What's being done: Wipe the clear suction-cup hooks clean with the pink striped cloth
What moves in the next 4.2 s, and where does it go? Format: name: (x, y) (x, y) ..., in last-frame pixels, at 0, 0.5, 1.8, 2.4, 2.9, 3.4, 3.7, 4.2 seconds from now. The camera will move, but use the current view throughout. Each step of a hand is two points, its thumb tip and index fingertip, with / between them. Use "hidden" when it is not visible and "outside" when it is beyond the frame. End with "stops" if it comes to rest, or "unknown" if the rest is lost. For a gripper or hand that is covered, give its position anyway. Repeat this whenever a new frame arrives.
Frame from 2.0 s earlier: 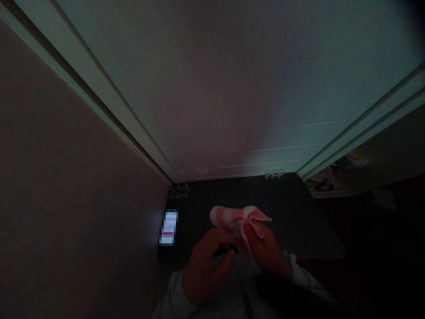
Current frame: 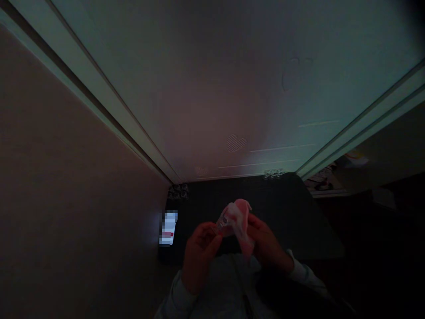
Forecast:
small clear stemmed glass: (223, 224) (228, 230) (225, 238) (229, 238) (231, 240) (232, 242) (233, 241) (229, 239)
left hand: (223, 235)/(217, 229) (227, 244)/(222, 233) (223, 242)/(222, 237) (228, 244)/(225, 237) (228, 246)/(227, 235) stops
right hand: (239, 225)/(235, 215) (242, 226)/(238, 223) (236, 251)/(223, 243) (235, 247)/(233, 246) (239, 249)/(230, 253) (235, 254)/(231, 252) (238, 251)/(232, 255) (238, 244)/(241, 258)

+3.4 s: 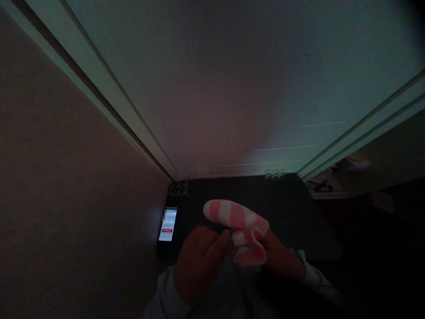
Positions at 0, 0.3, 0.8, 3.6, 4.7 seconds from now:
pink and white striped cloth: (242, 225) (242, 225) (243, 222) hidden (232, 213)
small clear stemmed glass: (233, 241) (234, 240) (230, 238) hidden (215, 230)
right hand: (235, 254)/(231, 252) (239, 251)/(232, 254) (239, 243)/(242, 258) unknown

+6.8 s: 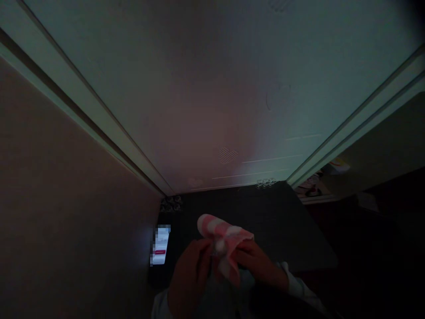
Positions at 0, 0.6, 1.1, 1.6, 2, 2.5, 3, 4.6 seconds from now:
pink and white striped cloth: (224, 241) (226, 240) (235, 240) (236, 239) (238, 235) (237, 242) (238, 244) (241, 268)
small clear stemmed glass: (216, 248) (220, 248) (223, 253) (218, 256) (225, 240) (226, 247) (228, 248) (221, 277)
left hand: (207, 251)/(214, 246) (213, 257)/(218, 248) (216, 262)/(220, 251) (217, 261)/(219, 254) (213, 259)/(214, 241) (215, 258)/(216, 249) (220, 261)/(216, 247) (216, 299)/(208, 272)
right hand: (226, 252)/(225, 263) (226, 262)/(223, 257) (227, 262)/(228, 271) (225, 263)/(221, 267) (234, 241)/(243, 248) (233, 247)/(237, 249) (235, 250)/(238, 251) (232, 280)/(241, 280)

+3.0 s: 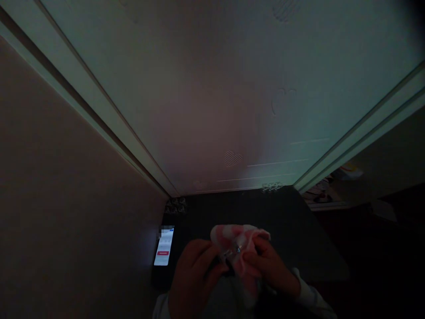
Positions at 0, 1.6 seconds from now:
pink and white striped cloth: (243, 248) (245, 273)
small clear stemmed glass: (232, 252) (225, 281)
left hand: (225, 264)/(220, 250) (219, 302)/(212, 274)
right hand: (239, 254)/(242, 255) (236, 284)/(245, 286)

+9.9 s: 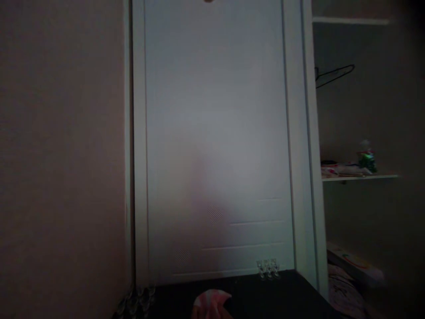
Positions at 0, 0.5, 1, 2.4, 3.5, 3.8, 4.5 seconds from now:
pink and white striped cloth: hidden hidden (221, 280) (228, 267) (233, 264) (233, 261) (233, 259)

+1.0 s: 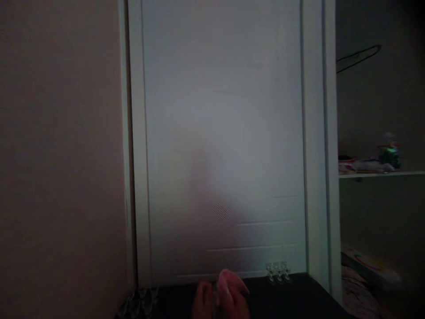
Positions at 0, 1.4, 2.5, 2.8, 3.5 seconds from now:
pink and white striped cloth: (230, 286) (241, 277) (246, 273) (245, 270) (246, 267)
right hand: (219, 281)/(215, 283) (247, 277)/(237, 287) (233, 280)/(237, 283) (230, 278)/(236, 279) (245, 264)/(238, 279)

